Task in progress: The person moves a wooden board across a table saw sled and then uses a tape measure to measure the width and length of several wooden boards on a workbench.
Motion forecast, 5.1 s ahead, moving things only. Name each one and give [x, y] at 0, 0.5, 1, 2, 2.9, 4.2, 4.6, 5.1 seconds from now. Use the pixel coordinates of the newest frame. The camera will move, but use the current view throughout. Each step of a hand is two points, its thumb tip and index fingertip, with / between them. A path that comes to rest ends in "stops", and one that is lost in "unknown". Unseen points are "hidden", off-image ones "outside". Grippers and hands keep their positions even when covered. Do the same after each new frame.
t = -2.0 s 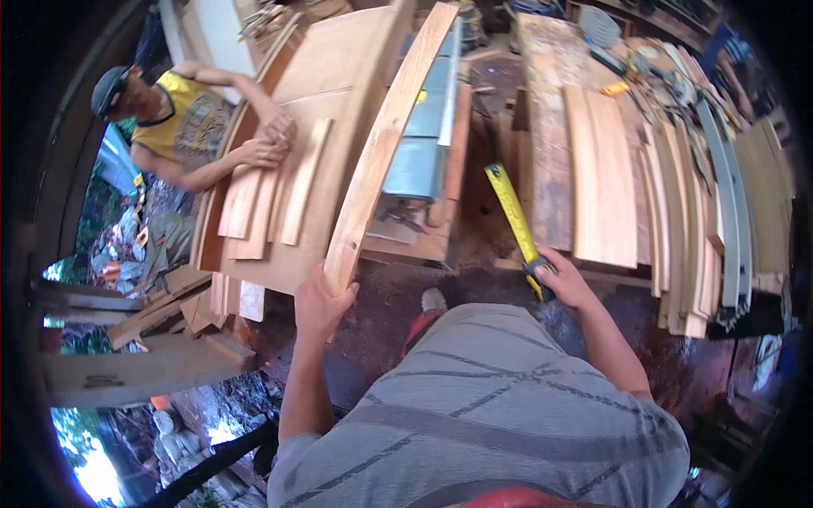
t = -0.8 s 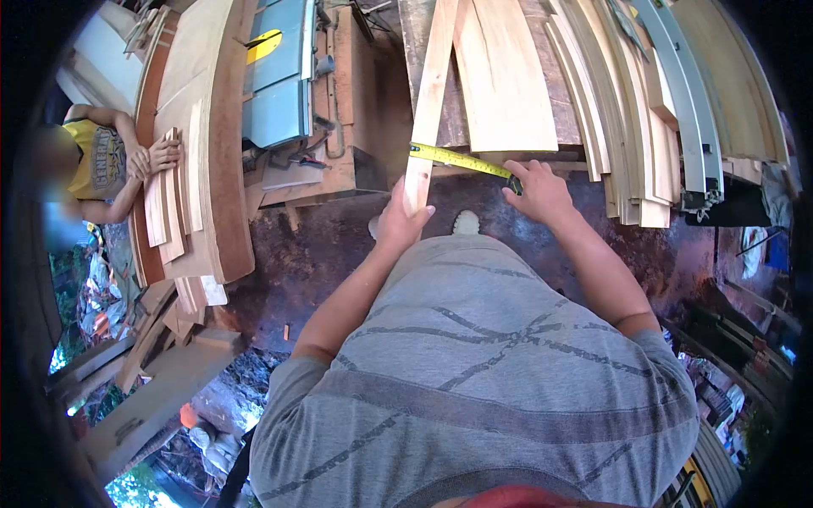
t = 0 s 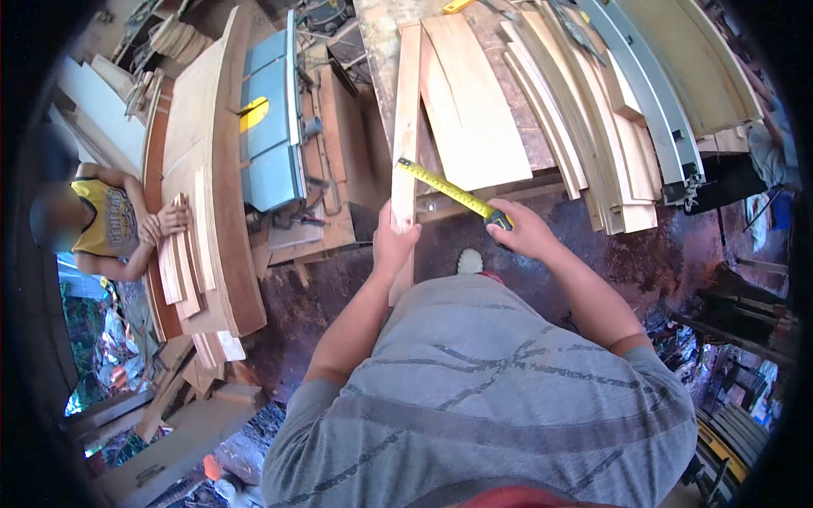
yellow and black tape measure: [498, 222] [544, 246] [535, 261] [328, 302] [290, 279] [455, 318] [497, 329] [496, 263]
long narrow wooden board: [405, 150] [446, 109] [458, 117] stops
short pale wooden board: [203, 231] [203, 231] [203, 231] [204, 246] [218, 263] [210, 260] stops
left hand: [418, 225]/[393, 197] [468, 153]/[443, 134] [428, 232]/[414, 206] [213, 274]/[203, 268] [239, 320]/[212, 298] [423, 133]/[437, 145] [465, 133]/[452, 111] [466, 170]/[455, 140]
right hand: [491, 230]/[492, 204] [537, 244]/[541, 223] [534, 257]/[532, 236] [319, 308]/[324, 281] [286, 295]/[282, 269] [437, 329]/[465, 297] [485, 338]/[499, 308] [486, 260]/[491, 246]

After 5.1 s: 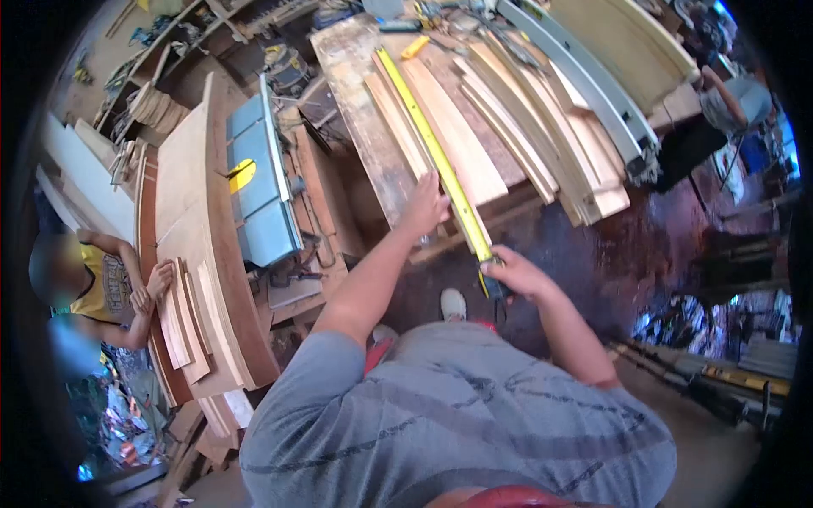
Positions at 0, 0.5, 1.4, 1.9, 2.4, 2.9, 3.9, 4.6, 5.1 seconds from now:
yellow and black tape measure: [492, 272] [496, 276] [495, 275] [496, 274] [495, 275] [491, 275] [519, 282] [535, 291] [534, 290]
left hand: [447, 198]/[432, 172] [450, 201]/[436, 173] [449, 200]/[434, 173] [449, 200]/[433, 173] [449, 200]/[433, 173] [449, 200]/[433, 173] [468, 222]/[449, 181] [474, 234]/[458, 187] [477, 228]/[457, 184]
right hand: [482, 270]/[484, 258] [486, 275]/[493, 258] [484, 275]/[493, 258] [484, 275]/[494, 258] [484, 275]/[494, 258] [479, 278]/[497, 258] [511, 282]/[512, 265] [527, 296]/[534, 276] [524, 297]/[532, 276]

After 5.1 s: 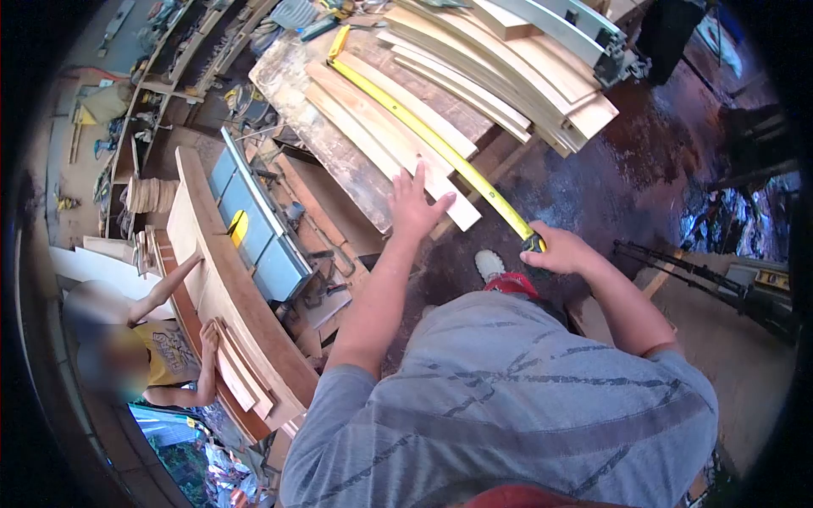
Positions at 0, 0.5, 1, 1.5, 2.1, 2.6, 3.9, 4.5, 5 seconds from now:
long narrow wooden board: [396, 141] [365, 144] [339, 199] [355, 180] stops
left hand: [455, 199]/[419, 162] [413, 195]/[386, 169] [379, 263]/[359, 235] [406, 227]/[381, 202] stops

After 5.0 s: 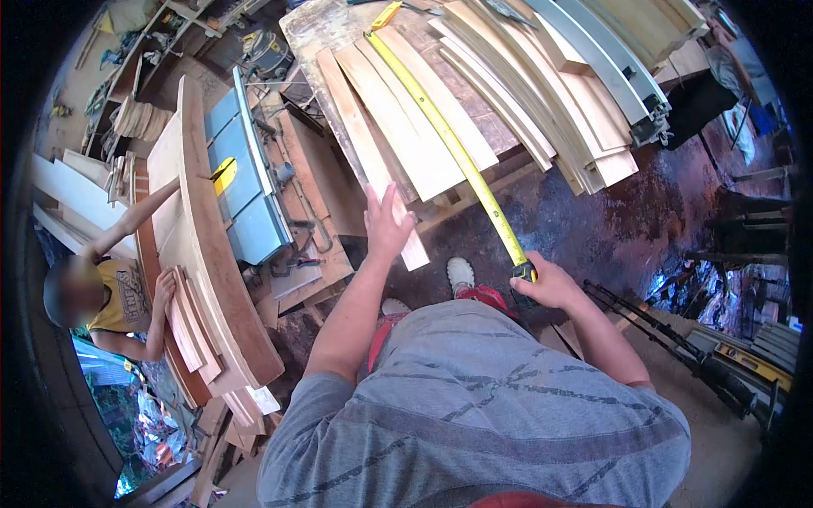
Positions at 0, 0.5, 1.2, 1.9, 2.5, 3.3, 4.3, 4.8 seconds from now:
yellow and black tape measure: [523, 277] [524, 276] [524, 276] [523, 276] [523, 275] [525, 276] [504, 271] [488, 261]
right hand: [512, 284]/[524, 256] [512, 284]/[524, 256] [513, 283]/[525, 258] [513, 283]/[524, 260] [511, 279]/[523, 258] [516, 276]/[521, 258] [497, 265]/[504, 233] [476, 272]/[478, 243]

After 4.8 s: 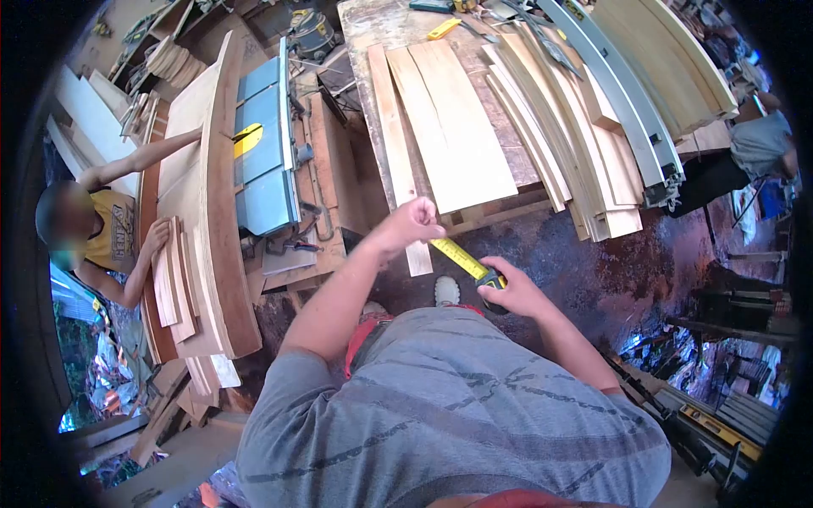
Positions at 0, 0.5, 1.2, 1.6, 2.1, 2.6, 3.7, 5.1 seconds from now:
yellow and black tape measure: [492, 282] [486, 270] [485, 269] [507, 236] [521, 178] [524, 174] [514, 175] [515, 177]
left hand: [444, 229]/[432, 221] [467, 227]/[469, 236] [427, 188]/[427, 173] [434, 196]/[430, 180] [449, 214]/[435, 198] [437, 209]/[433, 194] [443, 208]/[438, 190] [489, 216]/[486, 191]
right hand: [479, 290]/[485, 264] [477, 274]/[483, 250] [473, 277]/[491, 250] [499, 246]/[504, 216] [531, 191]/[508, 167] [533, 189]/[510, 164] [526, 191]/[509, 162] [525, 192]/[509, 163]

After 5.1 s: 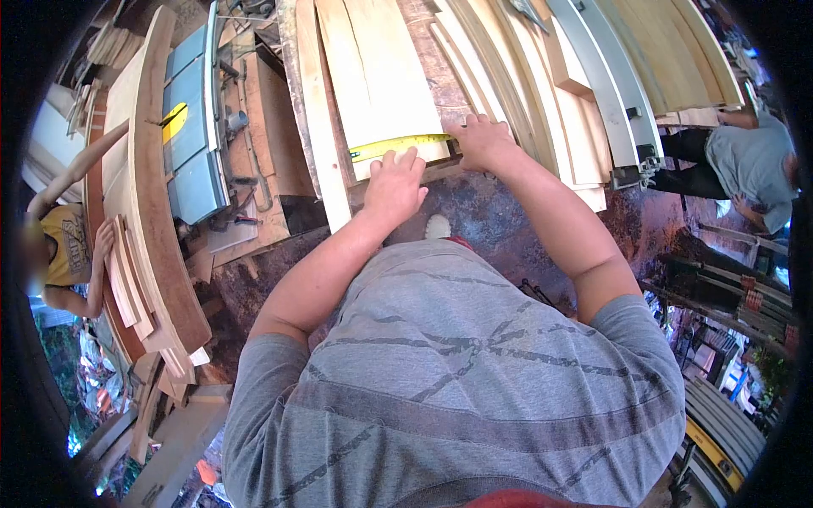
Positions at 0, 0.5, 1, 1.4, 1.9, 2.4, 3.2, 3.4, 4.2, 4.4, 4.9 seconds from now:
yellow and black tape measure: [455, 145] [453, 144] [454, 143] [454, 143] [431, 197] [469, 268] [428, 245] [434, 259] [430, 263] [431, 262] [435, 252]
left hand: [422, 192]/[418, 163] [424, 190]/[421, 160] [426, 191]/[421, 160] [420, 190]/[417, 159] [371, 153]/[347, 129] [360, 23]/[361, 35] [397, 68]/[392, 44] [394, 70]/[393, 48] [368, 31]/[368, 13] [365, 47]/[368, 29] [346, 147]/[336, 112]
right hand: [466, 163]/[449, 127] [464, 165]/[449, 127] [463, 165]/[450, 127] [469, 165]/[450, 126] [425, 205]/[418, 178] [460, 272]/[458, 244] [416, 254]/[433, 229] [421, 266]/[440, 239] [422, 269]/[436, 244] [423, 268]/[436, 242] [430, 254]/[435, 229]

